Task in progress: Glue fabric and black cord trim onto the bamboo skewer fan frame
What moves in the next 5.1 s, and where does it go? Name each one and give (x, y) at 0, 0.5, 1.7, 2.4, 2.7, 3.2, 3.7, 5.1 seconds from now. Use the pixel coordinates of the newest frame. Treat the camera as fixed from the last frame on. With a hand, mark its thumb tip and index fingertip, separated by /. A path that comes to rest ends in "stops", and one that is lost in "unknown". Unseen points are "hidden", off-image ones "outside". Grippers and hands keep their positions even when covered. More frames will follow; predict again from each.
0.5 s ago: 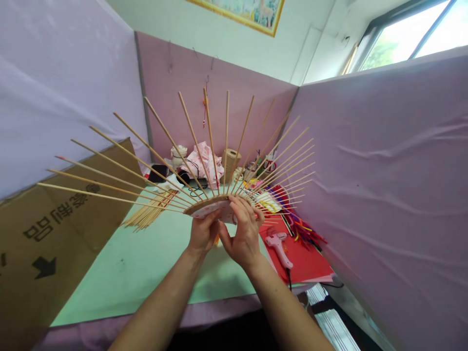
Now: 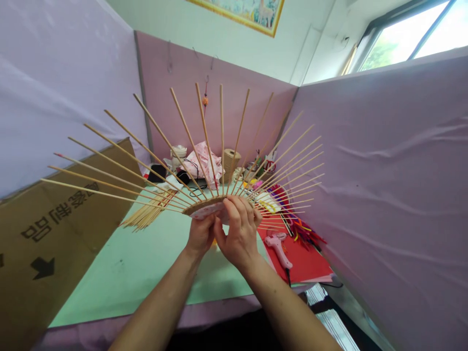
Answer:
right hand: (221, 217)/(225, 200) (252, 219)/(260, 211) (236, 214)/(242, 196) (229, 213)/(232, 196) (230, 212)/(233, 196) (226, 211)/(227, 194) (219, 212)/(220, 195) (219, 231)/(219, 219)

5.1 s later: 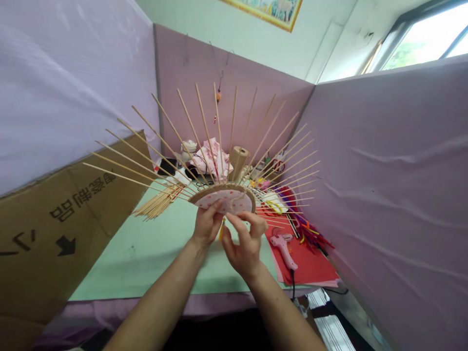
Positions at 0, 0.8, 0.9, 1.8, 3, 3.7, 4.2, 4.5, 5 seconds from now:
bamboo skewer fan with pink fabric base: hidden (241, 197) (244, 197) (244, 200) (243, 199) (244, 199) (241, 196) (238, 197) (228, 188)
right hand: (228, 226)/(228, 213) (250, 241)/(254, 223) (248, 230)/(255, 210) (250, 212)/(258, 200) (248, 210)/(252, 197) (249, 209)/(252, 193) (241, 231)/(239, 216) (239, 250)/(234, 245) (287, 275)/(289, 279)

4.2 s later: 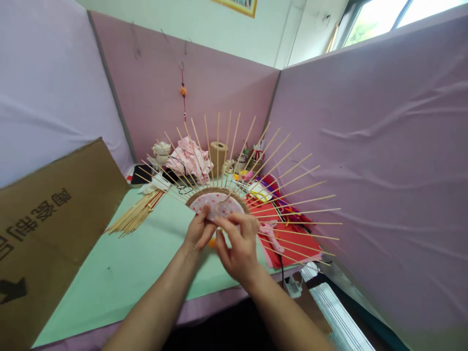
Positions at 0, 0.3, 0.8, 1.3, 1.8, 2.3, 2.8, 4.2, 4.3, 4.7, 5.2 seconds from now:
bamboo skewer fan with pink fabric base: (220, 194) (219, 195) (208, 187) (209, 186) (201, 185) (200, 186) (208, 195) stops
pink hot glue gun: (271, 234) (271, 234) (271, 234) (271, 230) (296, 223) (274, 242) hidden (238, 219) (238, 219) (241, 221) (243, 222)
left hand: (210, 203)/(217, 201) (203, 201)/(207, 196) (192, 196)/(192, 189) (189, 198)/(193, 189) (183, 196)/(188, 188) (181, 198)/(185, 189) (189, 200)/(195, 192) stops
right hand: (218, 230)/(214, 216) (221, 250)/(215, 246) (273, 262)/(276, 265) (267, 234)/(274, 232) (294, 222)/(289, 221) (273, 242)/(272, 254) unknown

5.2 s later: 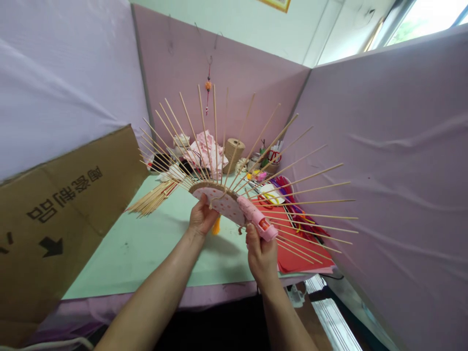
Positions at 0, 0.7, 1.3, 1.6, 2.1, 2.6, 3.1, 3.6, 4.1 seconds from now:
bamboo skewer fan with pink fabric base: (221, 190) (220, 189) (220, 188) (220, 188) (211, 182) (212, 180) (215, 182) (221, 186) (223, 189)
pink hot glue gun: (257, 219) (260, 223) (261, 223) (260, 223) (264, 231) (273, 219) (259, 218) (263, 213) (263, 213)
left hand: (206, 190)/(210, 187) (204, 190)/(209, 187) (204, 190)/(206, 185) (203, 190)/(206, 183) (197, 188)/(198, 182) (196, 188)/(197, 182) (201, 189)/(202, 183) (211, 195)/(216, 187) (214, 195)/(216, 190)
right hand: (249, 224)/(246, 224) (252, 227)/(249, 228) (254, 228)/(251, 230) (253, 228)/(251, 227) (259, 237)/(262, 242) (268, 222)/(271, 224) (251, 234)/(256, 229) (228, 195)/(222, 191) (246, 187)/(241, 186)

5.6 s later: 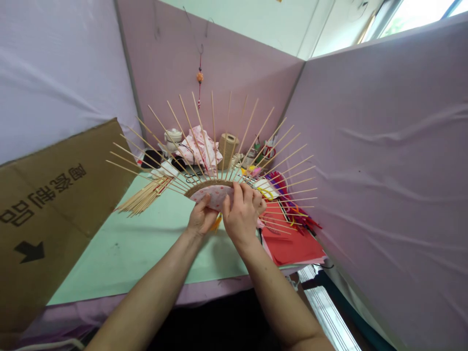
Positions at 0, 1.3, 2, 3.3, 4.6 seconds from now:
right hand: (228, 196)/(234, 182) (233, 197)/(236, 184) (231, 198)/(234, 183) (241, 199)/(241, 189) (243, 197)/(244, 186)

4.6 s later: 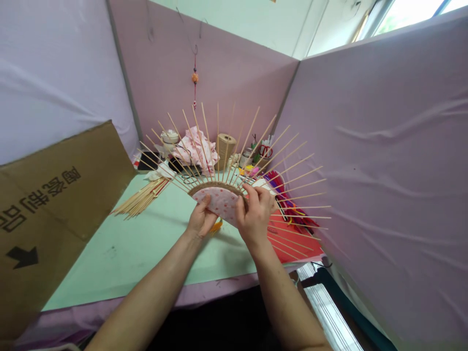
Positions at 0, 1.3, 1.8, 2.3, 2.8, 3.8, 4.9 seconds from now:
bamboo skewer fan with pink fabric base: (222, 189) (220, 186) (219, 184) (217, 182) (212, 181) (212, 182) (216, 183)
left hand: (210, 193)/(213, 187) (205, 191)/(209, 185) (203, 187)/(206, 185) (215, 196)/(210, 192) stops
right hand: (239, 197)/(240, 186) (234, 228)/(231, 221) (236, 225)/(241, 218) (233, 224)/(235, 220) (239, 185)/(240, 180) (238, 189)/(236, 185) (237, 199)/(237, 186)

